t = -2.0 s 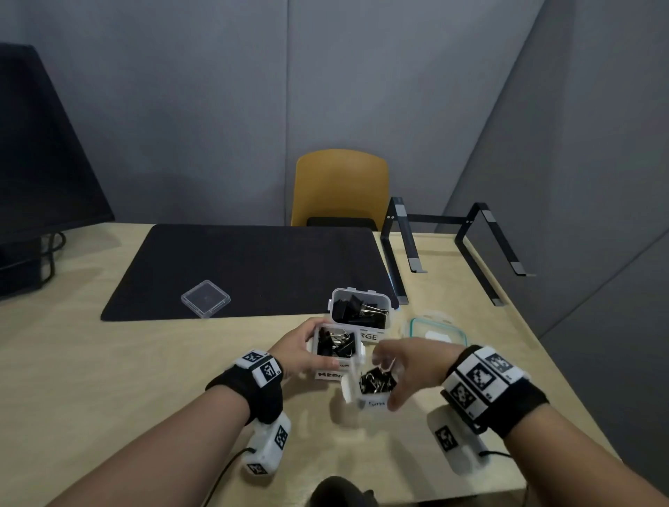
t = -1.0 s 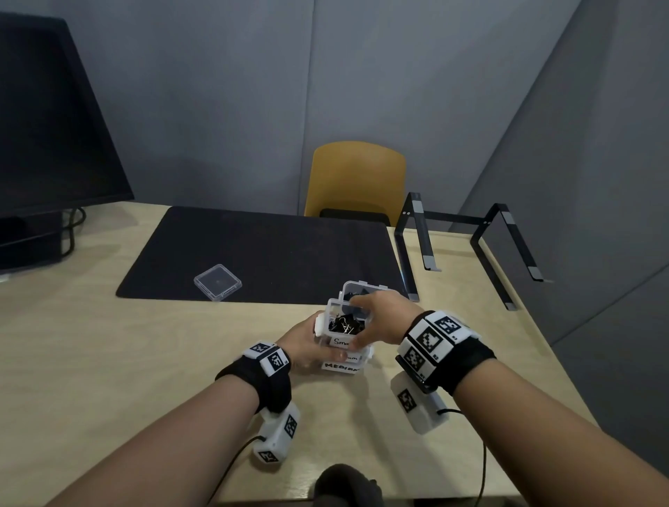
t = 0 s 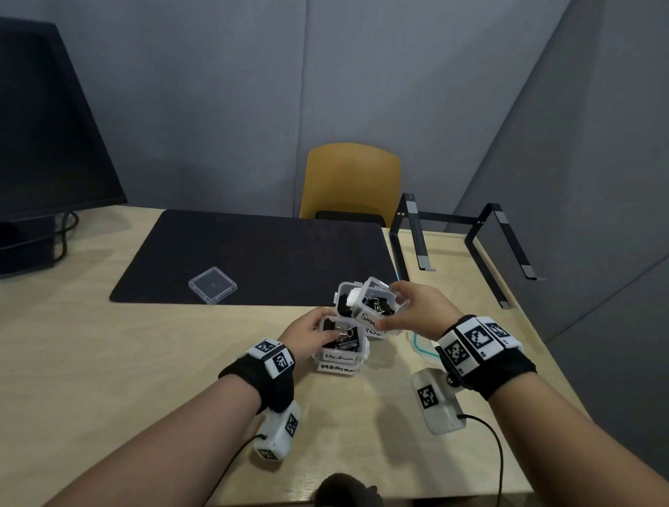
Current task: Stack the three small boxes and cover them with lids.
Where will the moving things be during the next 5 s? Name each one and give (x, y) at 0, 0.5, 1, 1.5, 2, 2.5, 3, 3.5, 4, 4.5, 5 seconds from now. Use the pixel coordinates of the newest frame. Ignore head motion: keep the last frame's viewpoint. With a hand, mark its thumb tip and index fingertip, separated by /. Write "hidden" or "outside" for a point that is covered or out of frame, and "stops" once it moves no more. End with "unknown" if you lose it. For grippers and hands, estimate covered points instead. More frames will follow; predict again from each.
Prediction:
clear box of binder clips labeled Small: (376, 305) (372, 304) (372, 297) (373, 297) (367, 301) (345, 323) stops
left hand: (339, 333)/(340, 315) (354, 349)/(343, 314) (349, 339)/(349, 326) (355, 343)/(338, 334) (351, 344)/(338, 328) (343, 360)/(339, 321) (344, 360)/(338, 319) (315, 354)/(332, 322) (302, 292)/(318, 305) (313, 308)/(318, 298) (319, 336)/(319, 335)
right hand: (374, 326)/(386, 286) (371, 325)/(382, 288) (370, 318)/(383, 279) (371, 316)/(384, 278) (365, 321)/(376, 283) (349, 342)/(344, 298) (347, 348)/(342, 306) (350, 345)/(342, 304) (348, 346)/(343, 304) (346, 346)/(342, 303) (344, 349)/(341, 300)

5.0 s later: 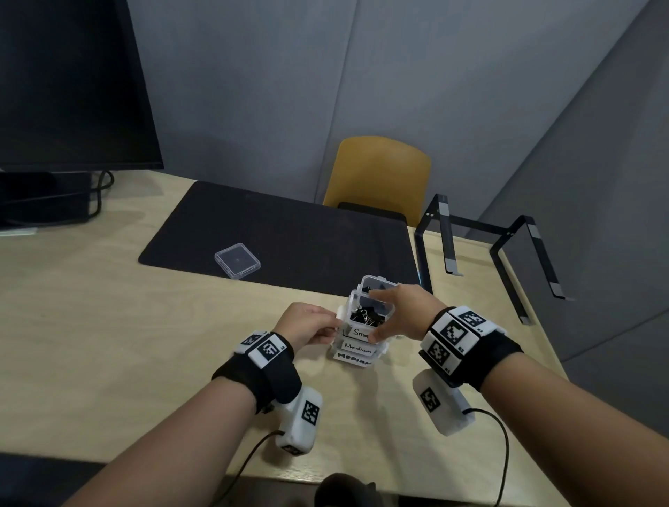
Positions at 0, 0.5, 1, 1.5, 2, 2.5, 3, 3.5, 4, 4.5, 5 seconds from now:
small clear square lid: (237, 260) (237, 260) (237, 260) (237, 260) (237, 260) (237, 260) (237, 260) (237, 260) (237, 260) (245, 258) (304, 255)
left hand: (341, 325)/(341, 323) (339, 313)/(346, 310) (343, 304)/(340, 304) (348, 291)/(347, 299) (386, 331)/(380, 289) (393, 338)/(386, 299) (392, 338)/(383, 300) (390, 340)/(378, 295) (328, 280)/(329, 282) (255, 277)/(237, 247) (318, 269)/(293, 257)
right hand: (367, 340)/(368, 292) (371, 336)/(369, 296) (369, 337)/(367, 295) (369, 337)/(367, 297) (381, 316)/(384, 320) (381, 315)/(388, 328) (382, 319)/(390, 324) (393, 320)/(398, 326) (391, 324)/(390, 300) (374, 343)/(377, 301) (375, 341)/(379, 300)

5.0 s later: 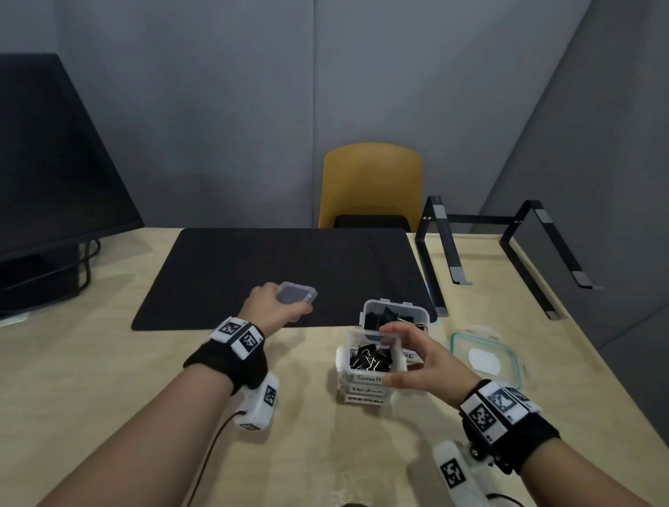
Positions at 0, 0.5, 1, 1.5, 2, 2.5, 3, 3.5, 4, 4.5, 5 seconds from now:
small clear square lid: (296, 295) (366, 322) (373, 343) (376, 352) stops
teal-rimmed lid with yellow-green sticker: (485, 360) (485, 360) (485, 360) (485, 360) (485, 360) (485, 360) (482, 356) (482, 363) (467, 309) (415, 276) (406, 307)
left hand: (312, 307)/(287, 296) (390, 339)/(348, 292) (370, 327)/(351, 331) (368, 329)/(359, 325) (374, 334)/(337, 349) (372, 335)/(335, 352) (373, 334)/(356, 333) (373, 336)/(366, 344) (363, 307)/(364, 315) (378, 282)/(378, 275) (375, 305)/(364, 302)
right hand: (384, 383)/(381, 333) (383, 373)/(383, 331) (386, 339)/(384, 327) (389, 339)/(390, 343) (389, 339)/(401, 347) (389, 336)/(402, 338) (457, 369)/(464, 347) (477, 383)/(474, 371) (479, 319)/(480, 312) (422, 271)/(429, 263) (414, 296)/(418, 282)

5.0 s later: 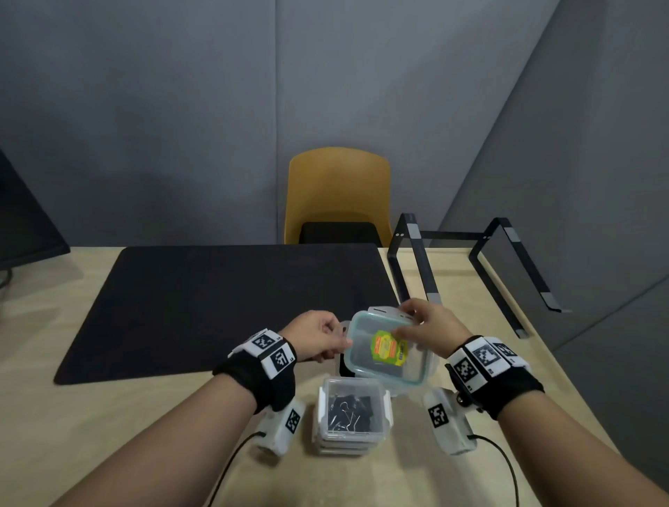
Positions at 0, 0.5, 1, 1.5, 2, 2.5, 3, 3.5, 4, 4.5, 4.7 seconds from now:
teal-rimmed lid with yellow-green sticker: (387, 348) (370, 352) (367, 353) (363, 349) (361, 352) (357, 354) (355, 354) (369, 355) (371, 355) (372, 357) (375, 360)
left hand: (351, 342)/(339, 338) (342, 356)/(328, 359) (343, 358)/(331, 358) (351, 361)/(335, 358) (347, 358)/(337, 361) (345, 359)/(337, 362) (347, 361)/(338, 362) (346, 362)/(317, 362) (346, 362)/(330, 366) (346, 360)/(330, 370) (323, 357)/(313, 379)
right hand: (392, 330)/(396, 313) (379, 339)/(388, 327) (386, 341)/(388, 325) (362, 349)/(369, 323) (350, 371)/(367, 338) (343, 386)/(363, 337) (337, 386)/(356, 330) (380, 356)/(412, 331) (389, 357)/(407, 371) (387, 355)/(394, 361) (388, 358)/(404, 362)

